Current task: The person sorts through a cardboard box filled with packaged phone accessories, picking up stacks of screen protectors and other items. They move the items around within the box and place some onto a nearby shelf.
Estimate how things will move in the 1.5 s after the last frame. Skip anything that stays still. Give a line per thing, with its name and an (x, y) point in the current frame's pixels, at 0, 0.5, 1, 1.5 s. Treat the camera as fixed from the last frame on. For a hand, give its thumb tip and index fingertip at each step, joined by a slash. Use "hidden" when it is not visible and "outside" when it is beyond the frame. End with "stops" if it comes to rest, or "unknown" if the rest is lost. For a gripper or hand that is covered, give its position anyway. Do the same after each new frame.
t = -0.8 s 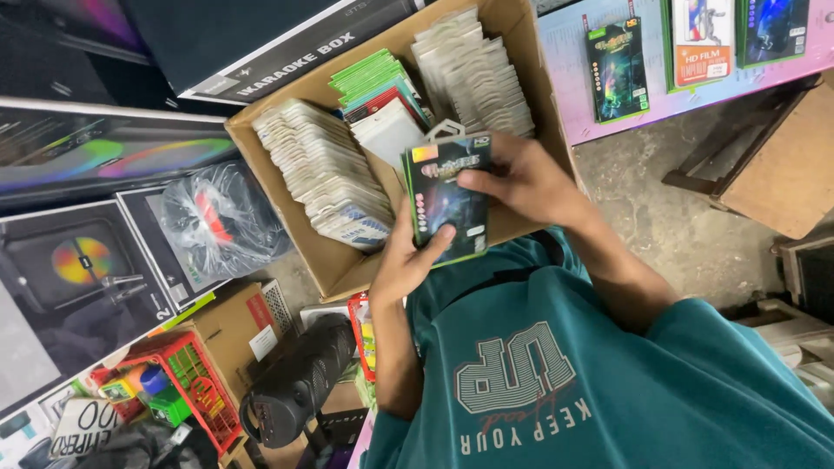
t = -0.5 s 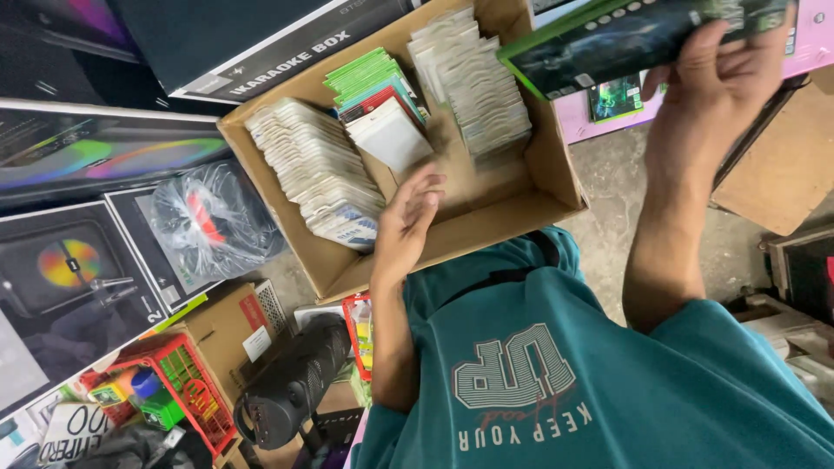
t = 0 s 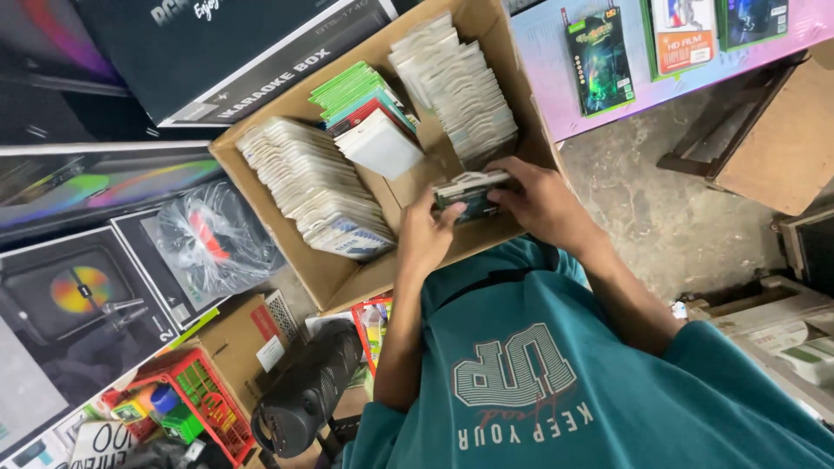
stack of green-black screen protector packs: (470, 197) (437, 196) (648, 50) (634, 57)
left hand: (463, 204)/(446, 183) (429, 194)/(417, 183) (472, 198)/(456, 152) (489, 209)/(474, 164)
right hand: (493, 192)/(490, 164) (460, 183)/(448, 137) (707, 52)/(727, 31) (674, 67)/(689, 51)

